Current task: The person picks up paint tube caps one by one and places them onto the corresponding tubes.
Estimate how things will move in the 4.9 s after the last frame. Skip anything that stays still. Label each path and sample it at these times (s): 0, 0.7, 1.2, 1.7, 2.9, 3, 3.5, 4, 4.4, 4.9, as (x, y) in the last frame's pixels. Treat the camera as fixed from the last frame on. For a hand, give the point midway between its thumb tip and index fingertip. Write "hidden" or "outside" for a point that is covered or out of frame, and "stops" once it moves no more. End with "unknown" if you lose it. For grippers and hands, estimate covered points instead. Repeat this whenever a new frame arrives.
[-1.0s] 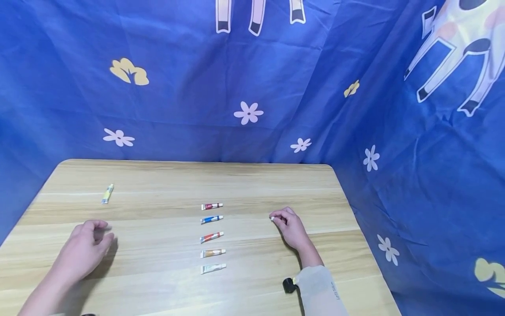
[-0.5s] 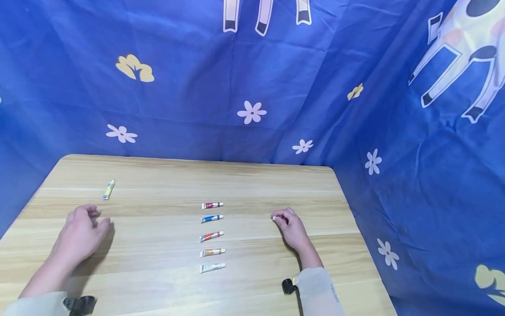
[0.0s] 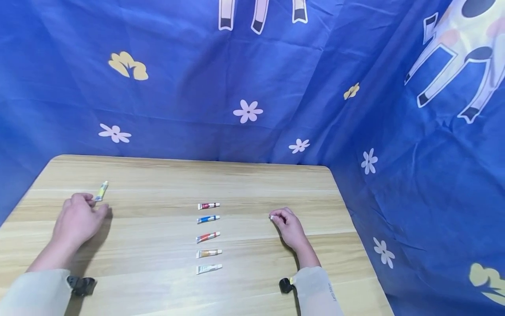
yellow paint tube: (102, 190) (102, 190) (100, 192) (98, 194) (117, 232) (118, 234) (127, 246) (144, 245) (167, 251) (191, 256)
small white tube cap: (272, 217) (272, 216) (273, 216) (273, 217) (282, 212) (282, 213) (287, 214) (274, 224) (254, 235) (231, 248)
right hand: (258, 218) (258, 217) (258, 217) (258, 218) (266, 214) (267, 213) (272, 214) (259, 224) (239, 239) (215, 251)

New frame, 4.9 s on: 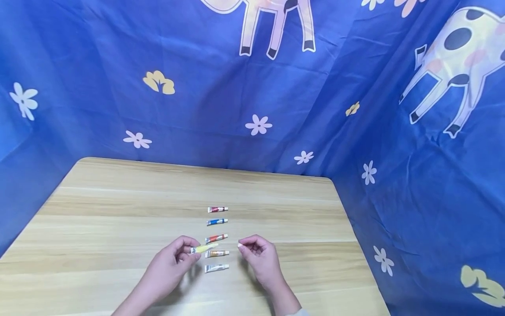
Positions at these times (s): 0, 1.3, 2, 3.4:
yellow paint tube: (204, 248) (214, 257) (218, 257) hidden
small white tube cap: (240, 245) (229, 256) (232, 255) hidden
left hand: (185, 254) (197, 262) (199, 262) unknown
right hand: (225, 247) (212, 257) (215, 257) unknown

